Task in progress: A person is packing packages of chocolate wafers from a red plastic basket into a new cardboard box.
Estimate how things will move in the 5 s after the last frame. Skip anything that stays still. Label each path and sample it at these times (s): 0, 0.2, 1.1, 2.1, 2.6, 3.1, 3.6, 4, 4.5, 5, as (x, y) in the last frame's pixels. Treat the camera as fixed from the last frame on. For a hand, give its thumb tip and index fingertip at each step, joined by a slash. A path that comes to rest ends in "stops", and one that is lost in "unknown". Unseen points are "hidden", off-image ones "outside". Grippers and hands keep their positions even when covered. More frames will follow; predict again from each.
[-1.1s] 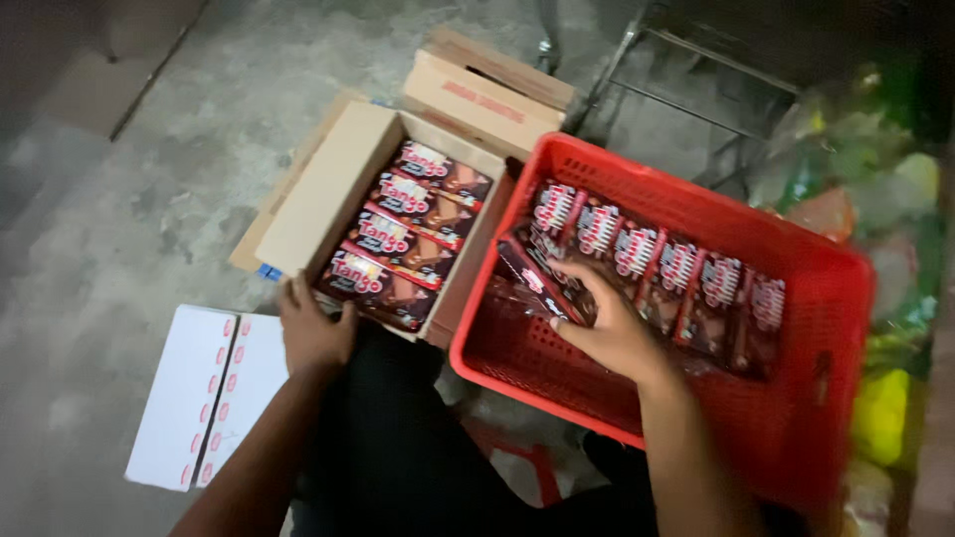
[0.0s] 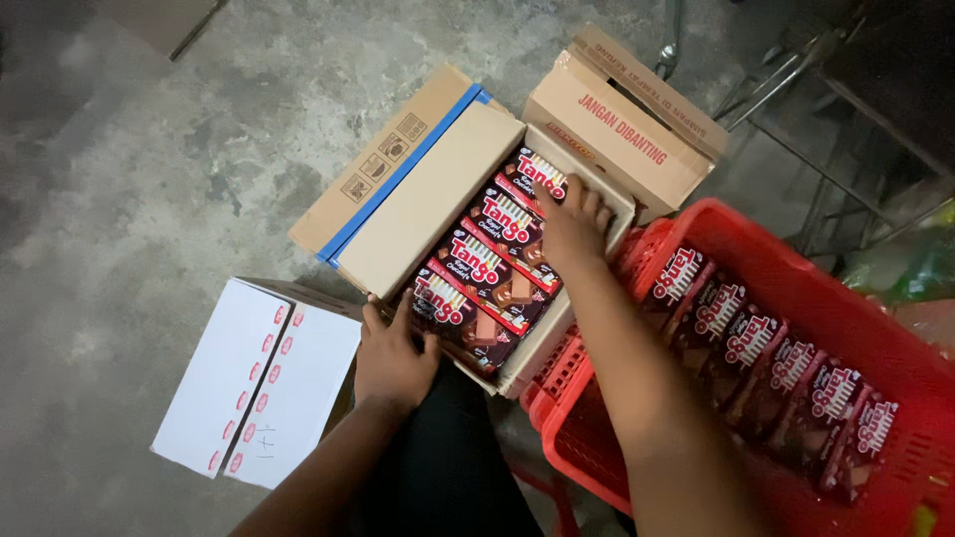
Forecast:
left hand: (430, 337)/(410, 294) (432, 337)/(411, 296) (432, 336)/(414, 296) (432, 334)/(414, 296) (433, 336)/(416, 296) (432, 334)/(414, 295) (476, 306)/(479, 269) (540, 202)/(529, 163) (536, 212)/(520, 170) (521, 221)/(520, 181)
right hand: (546, 225)/(537, 185) (521, 241)/(535, 196) (488, 269)/(520, 228) (505, 261)/(549, 239) (510, 250)/(570, 237) (513, 231)/(548, 184) (518, 241)/(578, 190) (542, 245)/(581, 199) (532, 255)/(576, 205) (545, 242)/(571, 208)

